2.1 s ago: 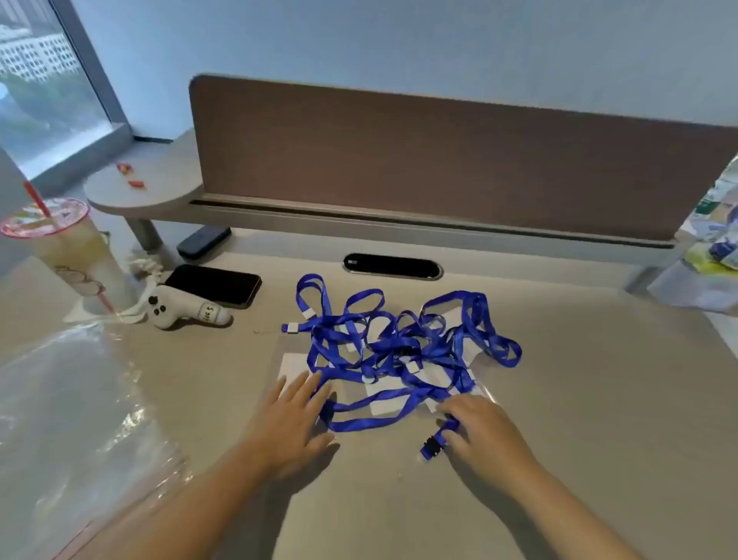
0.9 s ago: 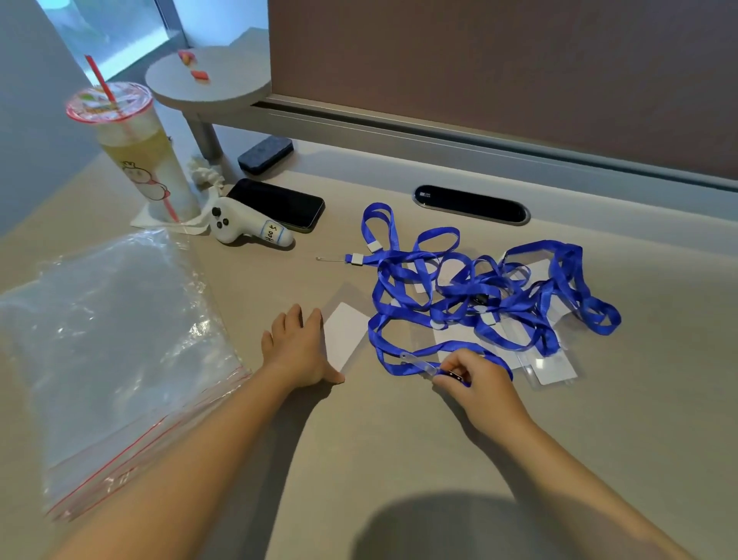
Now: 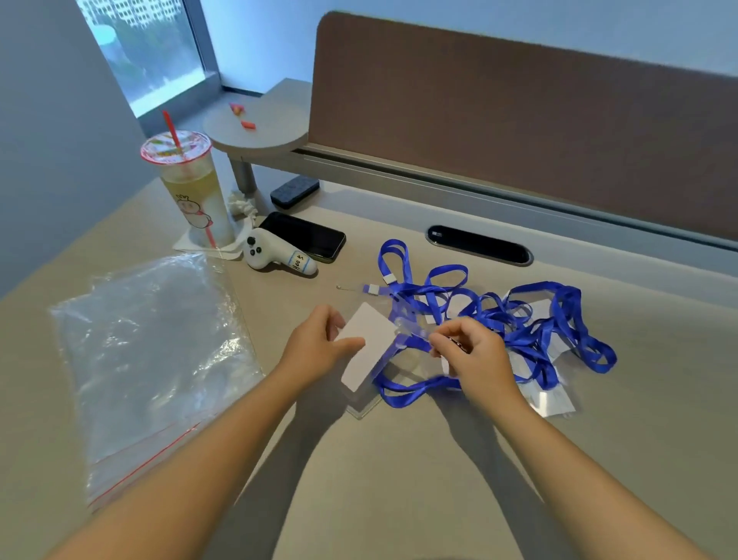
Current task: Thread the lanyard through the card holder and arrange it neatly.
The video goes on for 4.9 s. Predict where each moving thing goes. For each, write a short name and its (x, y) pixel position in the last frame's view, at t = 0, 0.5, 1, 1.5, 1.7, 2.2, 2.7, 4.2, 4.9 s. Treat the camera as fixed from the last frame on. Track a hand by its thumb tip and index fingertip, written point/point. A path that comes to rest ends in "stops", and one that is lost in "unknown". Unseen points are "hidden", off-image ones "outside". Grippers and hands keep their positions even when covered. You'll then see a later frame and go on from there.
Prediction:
clear card holder with white card: (369, 345) (416, 293) (428, 290) (359, 282) (342, 281) (344, 235) (363, 278) (361, 273) (366, 243)
blue lanyard with black buckle: (409, 369) (429, 355) (444, 358) (434, 323) (429, 324) (446, 276) (487, 294) (487, 266) (443, 201)
left hand: (365, 335)/(347, 326) (409, 282)/(418, 258) (419, 207)/(428, 237) (359, 193)/(366, 209) (346, 188)/(354, 207) (353, 125)/(365, 144) (436, 193)/(442, 208) (405, 193)/(400, 207) (367, 146)/(361, 177)
right hand: (428, 330)/(429, 335) (444, 236)/(453, 245) (432, 224)/(450, 235) (421, 263)/(428, 264) (432, 258)/(426, 263) (434, 194)/(427, 202) (459, 193)/(461, 193) (440, 198)/(449, 197) (448, 180)/(458, 182)

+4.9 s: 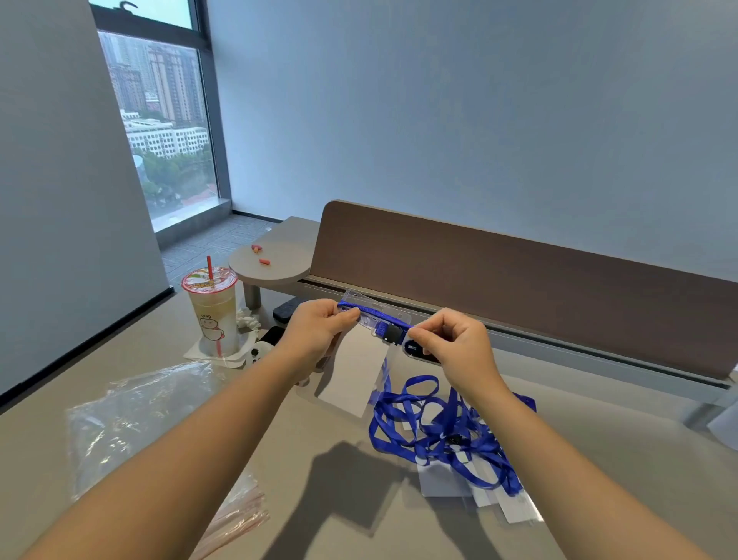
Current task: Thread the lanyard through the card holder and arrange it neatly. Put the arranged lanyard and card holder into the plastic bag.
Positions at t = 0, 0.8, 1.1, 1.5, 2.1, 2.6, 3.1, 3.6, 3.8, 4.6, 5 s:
clear card holder with white card: (354, 367) (338, 389) (343, 422) (349, 450) (343, 405) (345, 410) (352, 446) (278, 498) (255, 515) (199, 498) (175, 501)
blue lanyard with black buckle: (404, 341) (389, 365) (409, 412) (411, 436) (398, 380) (389, 380) (389, 426) (319, 486) (298, 504) (246, 482) (228, 486)
clear zip plastic bag: (144, 439) (144, 439) (144, 439) (144, 439) (144, 439) (144, 439) (144, 439) (144, 439) (144, 439) (167, 458) (165, 460)
left hand: (356, 303)/(352, 323) (365, 320)/(370, 336) (396, 372)/(394, 383) (410, 414)/(402, 424) (384, 352)/(383, 349) (384, 357)/(390, 353) (350, 416)/(353, 398) (200, 516)/(197, 476) (176, 543)/(170, 511) (108, 553)/(121, 531) (111, 550)/(99, 532)
right hand: (406, 328)/(411, 331) (403, 376)/(402, 381) (403, 383)/(409, 387) (410, 379)/(406, 377) (398, 368)/(402, 374) (382, 382)/(375, 380) (383, 425)/(381, 432) (314, 493)/(316, 482) (296, 503)/(292, 511) (239, 491)/(236, 476) (223, 487)/(213, 488)

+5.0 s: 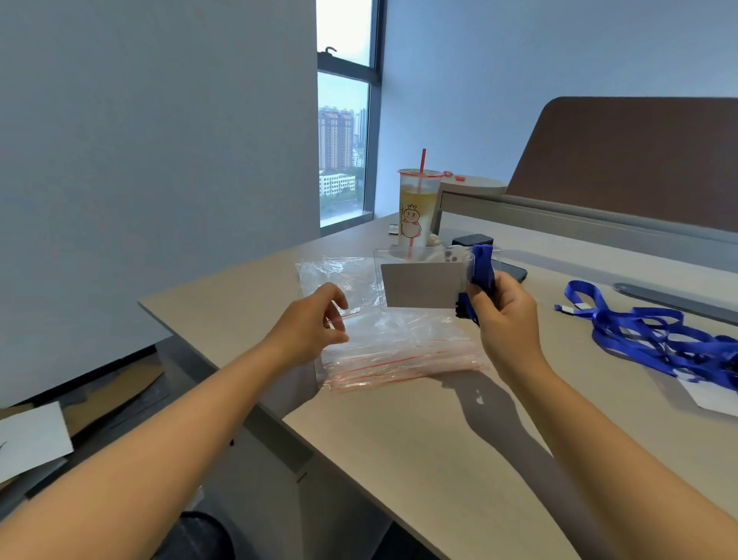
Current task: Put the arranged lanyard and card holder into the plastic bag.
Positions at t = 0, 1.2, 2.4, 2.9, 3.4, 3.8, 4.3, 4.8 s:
clear card holder with white card: (423, 285) (411, 289) (421, 297) (405, 276) (384, 285) (389, 280) (408, 292) outside
blue lanyard with black buckle: (480, 278) (450, 271) (422, 259) (404, 240) (373, 262) (375, 259) (393, 241) (686, 274)
clear zip plastic bag: (375, 306) (368, 308) (385, 306) (384, 280) (378, 274) (374, 274) (395, 242) (642, 268)
left hand: (350, 332)/(347, 307) (356, 288)/(357, 276) (387, 229)/(393, 231) (350, 191)/(355, 194) (332, 239)/(336, 246) (332, 248)/(331, 248) (322, 158)/(329, 170) (539, 118)/(511, 61)
right hand: (472, 281)/(465, 276) (445, 283)/(446, 265) (412, 268)/(419, 247) (435, 253)/(445, 257) (429, 230)/(464, 201) (428, 255)/(420, 262) (473, 176)/(462, 185) outside

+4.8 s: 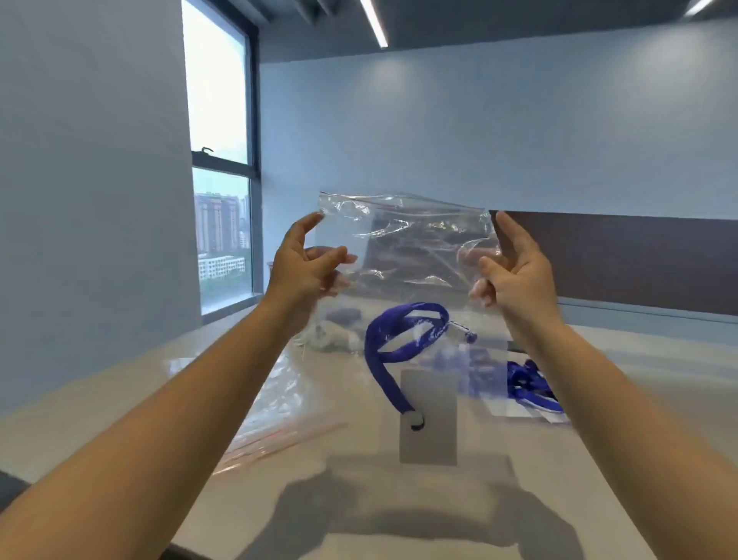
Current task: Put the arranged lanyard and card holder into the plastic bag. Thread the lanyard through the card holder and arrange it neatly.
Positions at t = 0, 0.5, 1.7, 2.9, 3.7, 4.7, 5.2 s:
clear card holder with white card: (428, 416) outside outside outside stops
blue lanyard with black buckle: (404, 341) outside outside outside stops
clear zip plastic bag: (413, 335) outside outside outside stops
clear card holder with white card: hidden hidden (605, 427) (605, 427) (610, 429) (616, 426) (615, 408)
blue lanyard with white clasp: hidden hidden (623, 387) (602, 386) (668, 405) (659, 403) (660, 404)
left hand: (343, 246)/(324, 211) (614, 294)/(611, 253) outside/(728, 451) (535, 423)/(512, 387) (646, 454)/(610, 422) (644, 449)/(625, 416) (625, 397)/(619, 388)
right hand: (478, 255)/(489, 215) outside outside (619, 427)/(620, 436) (727, 476)/(711, 436) (704, 434)/(685, 432) (702, 414)/(676, 405)

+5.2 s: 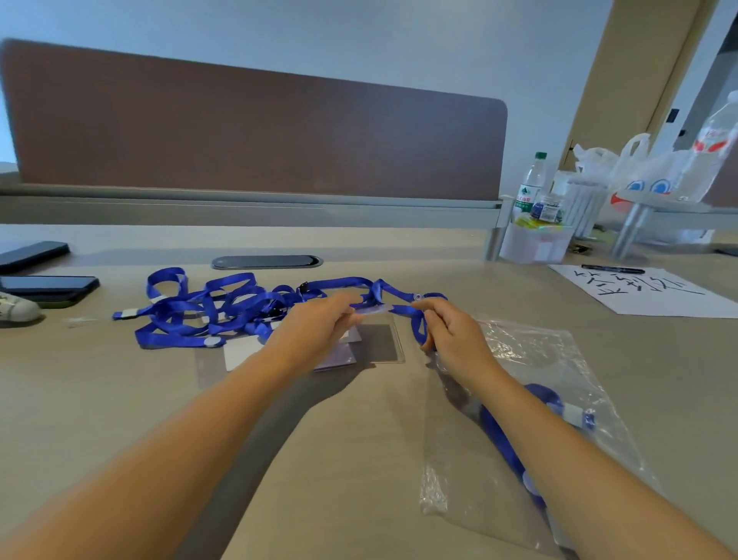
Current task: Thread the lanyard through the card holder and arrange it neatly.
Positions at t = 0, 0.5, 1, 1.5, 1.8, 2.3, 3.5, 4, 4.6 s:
clear card holder with white card: (355, 318) (336, 291) (276, 305) (237, 350) (207, 349) (180, 358) (113, 333) (73, 353) (61, 416)
blue lanyard with white clasp: (398, 300) (392, 295) (411, 305) (388, 304) (387, 309) (355, 312) (268, 359) (265, 365) (254, 378)
left hand: (359, 306)/(360, 293) (303, 293)/(303, 267) (243, 313)/(227, 273) (250, 294)/(249, 298) (203, 291)/(213, 288) (171, 288)/(183, 298) (93, 253)/(98, 266) (39, 273)/(57, 283) (87, 318)/(103, 335)
right hand: (426, 305)/(408, 300) (385, 282)/(377, 266) (321, 291)/(324, 299) (281, 288)/(279, 277) (285, 268)/(279, 249) (215, 282)/(219, 257) (180, 295)/(170, 300) (175, 310)/(158, 317) (158, 342)/(146, 340)

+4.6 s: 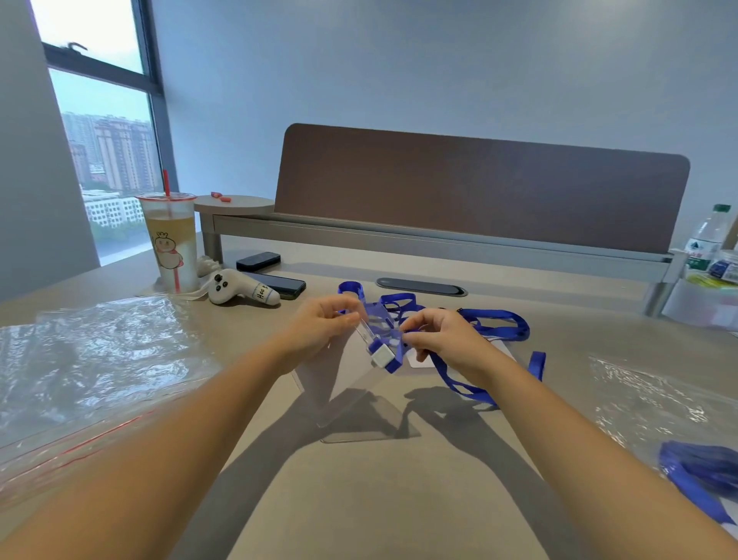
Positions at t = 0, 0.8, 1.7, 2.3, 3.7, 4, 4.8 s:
clear card holder with white card: (337, 369) (342, 397) (346, 377) (342, 355) (330, 368) (342, 392) (344, 397)
blue lanyard with white clasp: (452, 375) (449, 382) (447, 367) (451, 379) (430, 366) (412, 373) (396, 365)
left hand: (361, 309)/(373, 321) (382, 351)/(394, 359) (383, 330)/(385, 322) (353, 293)/(352, 293) (359, 303)/(361, 309) (380, 333)/(384, 333) (384, 345)/(395, 330)
right hand: (397, 333)/(396, 330) (400, 330)/(387, 328) (395, 324)/(395, 317) (407, 301)/(398, 315) (403, 340)/(400, 340) (396, 339)/(394, 340) (382, 326)/(390, 321)

